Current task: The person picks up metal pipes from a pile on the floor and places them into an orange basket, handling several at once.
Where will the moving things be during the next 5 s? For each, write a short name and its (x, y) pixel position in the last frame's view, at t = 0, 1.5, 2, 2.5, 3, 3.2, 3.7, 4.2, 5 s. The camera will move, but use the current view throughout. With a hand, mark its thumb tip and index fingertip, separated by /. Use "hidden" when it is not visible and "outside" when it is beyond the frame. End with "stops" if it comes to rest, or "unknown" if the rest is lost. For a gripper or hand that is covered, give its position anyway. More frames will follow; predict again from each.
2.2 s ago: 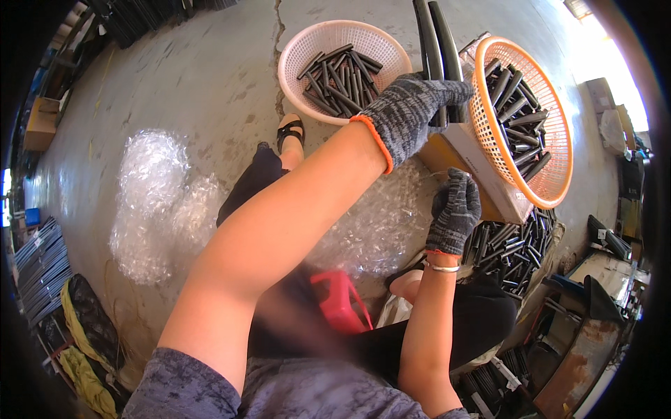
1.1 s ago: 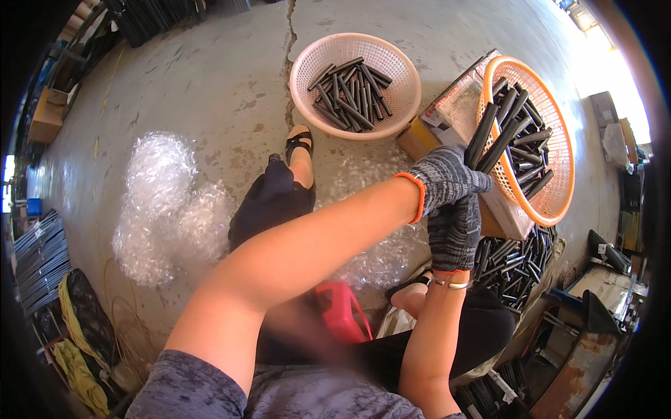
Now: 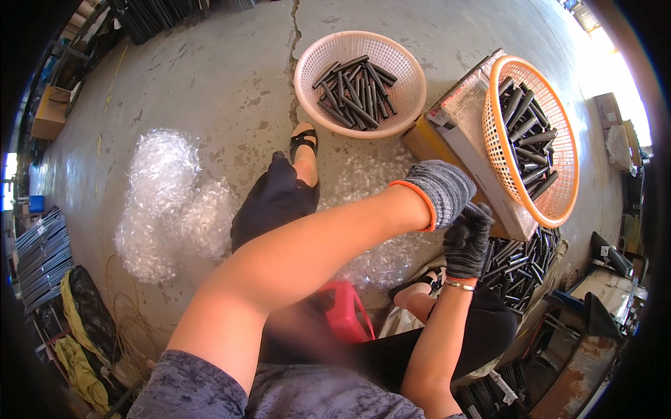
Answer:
black metal pipe: hidden hidden hidden hidden hidden (564, 174) (495, 195) (464, 128) (504, 184)
black metal pipe: hidden hidden hidden hidden hidden (556, 176) (477, 209) (510, 181) hidden
left hand: (451, 205)/(453, 199) (449, 194)/(454, 174) (456, 196)/(460, 177) (454, 194)/(458, 177) (459, 191)/(464, 172) (469, 175)/(476, 149) (477, 175)/(488, 168) (473, 144)/(473, 135) (504, 190)/(509, 176)
right hand: (487, 220)/(476, 204) (562, 178)/(564, 173) (517, 170)/(519, 169) (517, 176)/(523, 176) (529, 188)/(534, 187) (545, 193)/(548, 188) (489, 231)/(489, 222) (530, 221)/(535, 195) (491, 208)/(497, 191)

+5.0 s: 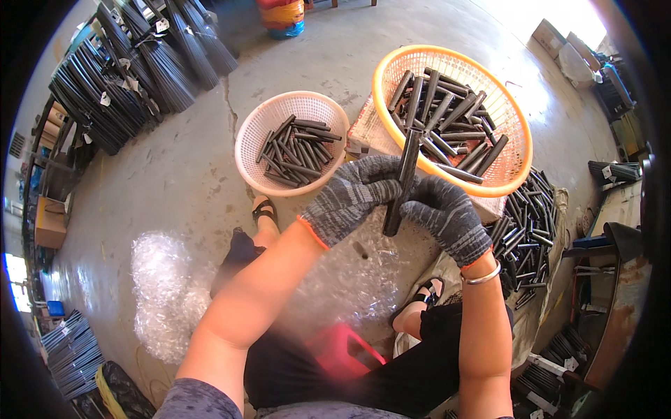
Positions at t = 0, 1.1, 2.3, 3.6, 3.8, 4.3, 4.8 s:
black metal pipe: (403, 183) (365, 181) (390, 185) (351, 168) (336, 147) (347, 165) (301, 146)
black metal pipe: hidden (365, 273) hidden (383, 174) (397, 163) (447, 150) (334, 138)
left hand: (402, 190)/(410, 172) (373, 174)/(377, 166) (398, 189)/(400, 156) (384, 179)/(380, 156) (368, 165)/(364, 155) (370, 203)/(367, 154) (337, 132)/(340, 123)
right hand: (404, 212)/(408, 192) (365, 288)/(368, 287) (425, 206)/(426, 201) (389, 224)/(394, 204) (409, 208)/(411, 195) (436, 185)/(427, 174) (406, 245)/(404, 221)

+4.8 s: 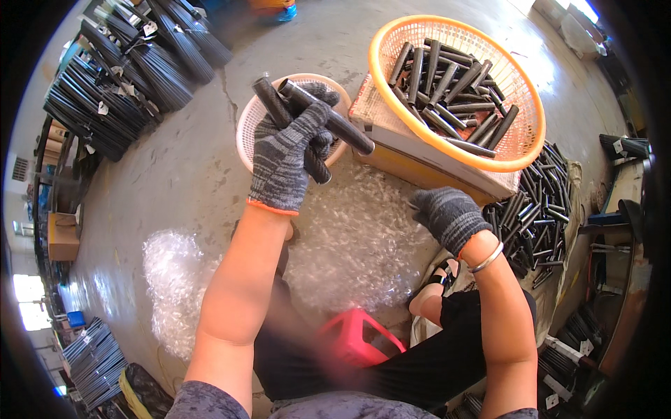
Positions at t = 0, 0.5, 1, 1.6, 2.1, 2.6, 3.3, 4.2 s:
black metal pipe: (292, 130) (376, 175) (393, 194) (387, 210) (394, 222) (395, 204) (365, 233) (328, 208)
black metal pipe: (327, 117) (392, 204) (398, 225) (396, 229) (401, 242) (405, 224) (379, 244) (350, 206)
left hand: (330, 111)/(332, 101) (410, 203)/(410, 182) (419, 222)/(418, 203) (419, 225)/(418, 215) (415, 250)/(426, 231) (414, 224)/(433, 165) (398, 230)/(428, 180) (356, 153)/(379, 154)
right hand: (416, 227)/(413, 201) (415, 193)/(421, 144) (450, 160)/(451, 157) (421, 188)/(422, 168) (507, 126)/(503, 129) (446, 180)/(449, 157) (425, 200)/(422, 190) (377, 164)/(367, 158)

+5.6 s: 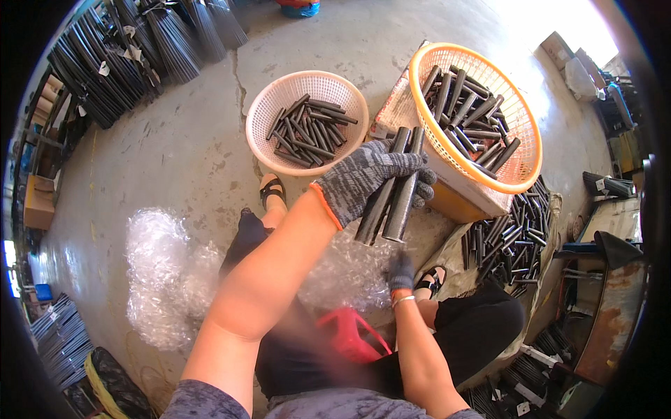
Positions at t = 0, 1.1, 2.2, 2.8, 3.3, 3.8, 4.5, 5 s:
black metal pipe: (384, 186) (393, 181) (392, 170) (396, 169) (390, 156) (401, 161) (403, 155) (403, 146)
black metal pipe: (406, 185) (410, 183) (412, 172) (416, 168) (410, 155) (420, 162) (420, 158) (421, 149)
right hand: (393, 261)/(394, 257) (428, 170)/(412, 165) (384, 262)/(383, 254) (391, 203)/(388, 190) (401, 235)/(403, 228) (380, 258)/(385, 250) (388, 218)/(383, 215) (408, 209)/(408, 199)

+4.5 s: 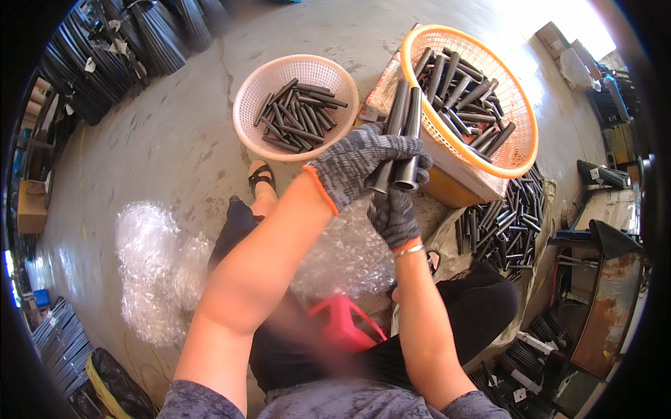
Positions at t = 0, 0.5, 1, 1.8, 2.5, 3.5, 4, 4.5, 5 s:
black metal pipe: (392, 136) (392, 126) (392, 125) (406, 126) (413, 117) (401, 122) (403, 108) (424, 162) (375, 81)
black metal pipe: (410, 138) (411, 129) (415, 129) (426, 120) (429, 127) (419, 128) (421, 112) (438, 172) (397, 84)
left hand: (414, 141)/(421, 147) (415, 141)/(426, 143) (425, 144)/(432, 151) (418, 146)/(427, 153) (426, 157)/(433, 157) (422, 154)/(428, 156) (417, 146)/(426, 152) (427, 198)/(425, 187) (384, 108)/(378, 115)
right hand: (378, 202)/(372, 200) (398, 193)/(398, 183) (379, 261)/(381, 254) (377, 233)/(379, 232) (383, 176)/(383, 168) (382, 220)/(382, 207) (412, 181)/(399, 177) (407, 208)/(404, 208) (372, 265)/(374, 261)

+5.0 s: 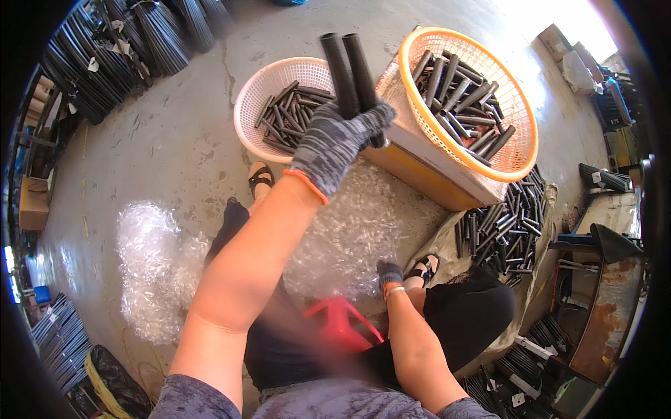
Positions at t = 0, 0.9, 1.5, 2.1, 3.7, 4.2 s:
black metal pipe: (343, 87) (342, 135) (331, 114) (301, 90) (296, 85) (315, 116)
black metal pipe: (365, 88) (357, 135) (350, 116) (323, 86) (317, 82) (328, 116)
left hand: (352, 113)/(348, 119) (372, 156)/(366, 154) (364, 133)/(365, 129) (340, 93)/(343, 96) (336, 100)/(337, 99) (346, 127)/(346, 125)
right hand: (359, 265)/(361, 261) (348, 222)/(343, 229) (371, 197)/(370, 184) (359, 283)/(360, 276) (349, 250)/(350, 246) (358, 204)/(362, 195)

